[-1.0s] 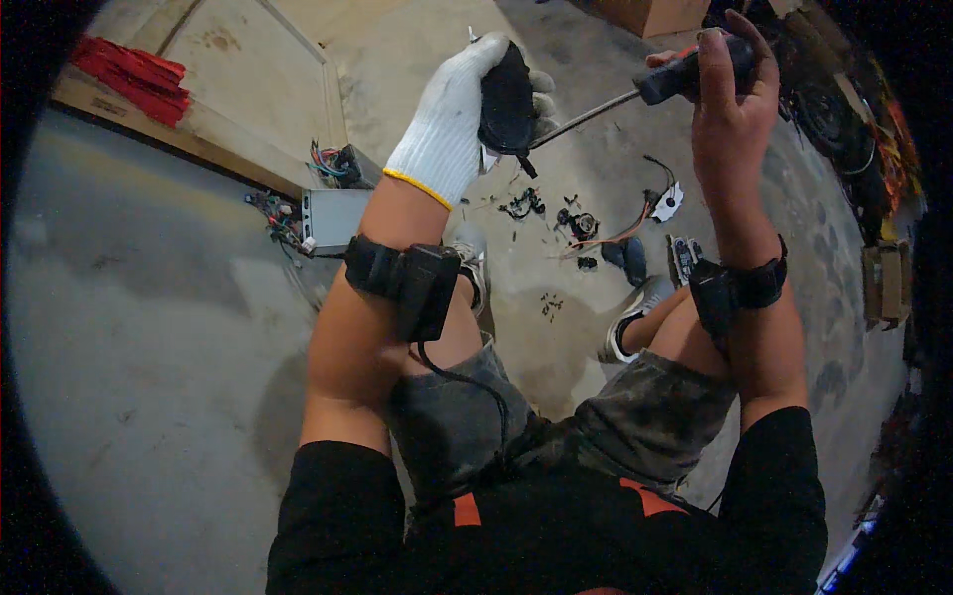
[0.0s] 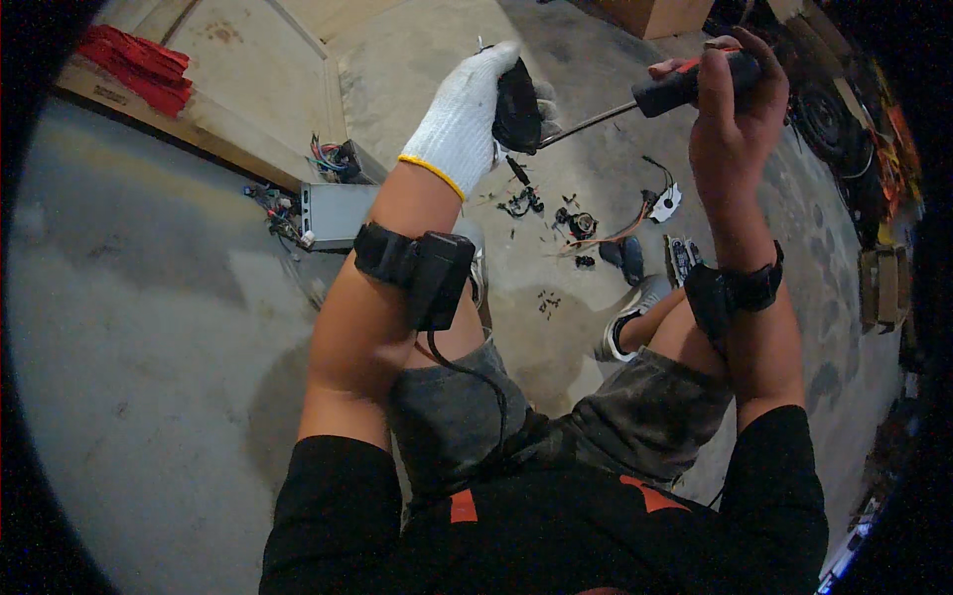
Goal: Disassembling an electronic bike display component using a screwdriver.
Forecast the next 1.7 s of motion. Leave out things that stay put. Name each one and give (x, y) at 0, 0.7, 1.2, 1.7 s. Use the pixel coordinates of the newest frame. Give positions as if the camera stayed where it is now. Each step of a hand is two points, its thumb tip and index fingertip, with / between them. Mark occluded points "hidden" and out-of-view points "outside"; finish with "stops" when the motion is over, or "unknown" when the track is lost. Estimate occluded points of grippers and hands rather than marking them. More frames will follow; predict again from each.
right hand: (708, 53)/(724, 31) (715, 56)/(741, 36) (713, 55)/(729, 35) (700, 70)/(745, 42)

